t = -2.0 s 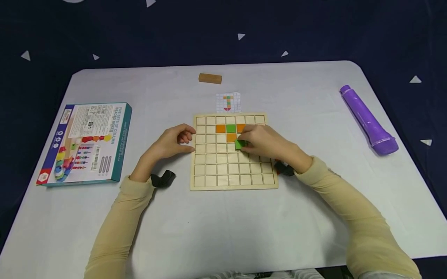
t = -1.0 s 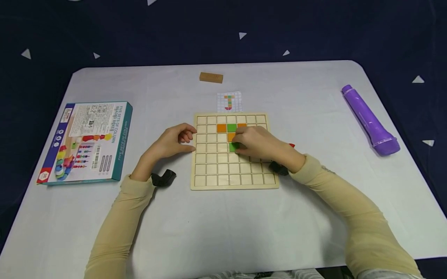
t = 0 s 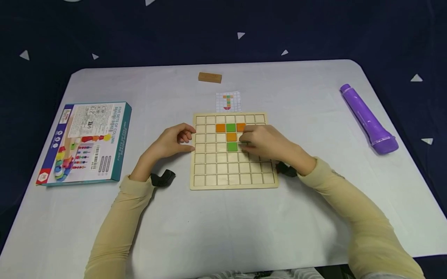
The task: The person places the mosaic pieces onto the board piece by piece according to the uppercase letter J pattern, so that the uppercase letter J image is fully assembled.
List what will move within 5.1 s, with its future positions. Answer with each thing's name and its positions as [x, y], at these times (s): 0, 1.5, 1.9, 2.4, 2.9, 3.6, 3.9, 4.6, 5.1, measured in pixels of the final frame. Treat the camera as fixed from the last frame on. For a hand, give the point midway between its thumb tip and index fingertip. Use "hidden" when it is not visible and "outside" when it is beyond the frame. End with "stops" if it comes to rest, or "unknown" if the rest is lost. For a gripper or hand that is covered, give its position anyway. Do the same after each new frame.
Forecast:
orange square tile: hidden [279, 156] [279, 156] [279, 156] [279, 155] [267, 151] [256, 152] [238, 156] [233, 157]
right hand: [242, 147] [282, 154] [282, 157] [283, 158] [283, 156] [269, 153] [260, 154] [243, 158] [237, 159]

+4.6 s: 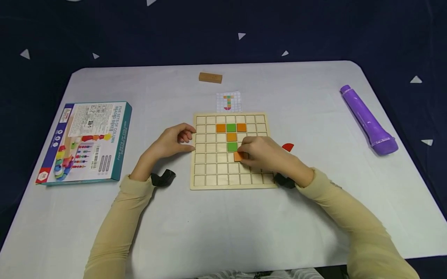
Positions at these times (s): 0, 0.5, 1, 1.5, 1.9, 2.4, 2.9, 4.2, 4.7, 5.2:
red quarter-circle tile: [280, 169] [280, 169] [280, 169] [280, 169] [280, 169] [280, 169] [281, 170] [281, 164] [265, 162] [252, 164]
right hand: [243, 158] [237, 159] [235, 160] [253, 156] [267, 151] [282, 159] [282, 171] [281, 167] [265, 166] [252, 168]

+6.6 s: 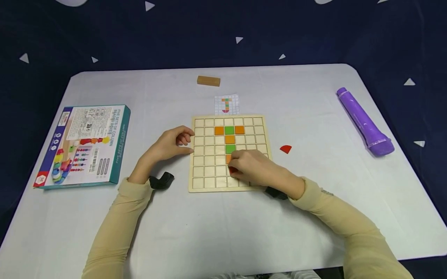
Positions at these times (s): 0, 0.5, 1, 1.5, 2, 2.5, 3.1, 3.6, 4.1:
red quarter-circle tile: [286, 149] [286, 149] [286, 149] [286, 149] [286, 149] [287, 148] [279, 147] [278, 148] [270, 149]
right hand: [235, 172] [230, 173] [242, 167] [262, 160] [284, 156] [293, 153] [280, 150] [278, 150] [270, 151]

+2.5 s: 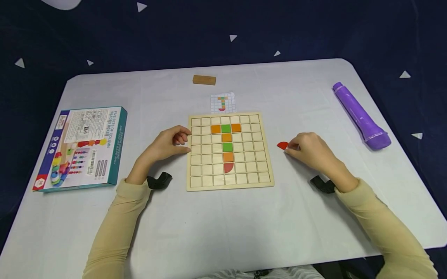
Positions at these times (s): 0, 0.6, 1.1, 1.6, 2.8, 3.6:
red quarter-circle tile: [282, 145] [275, 144] [273, 145] [266, 146] [226, 162] [216, 168]
right hand: [289, 149] [276, 147] [274, 147] [267, 148] [229, 165] [222, 171]

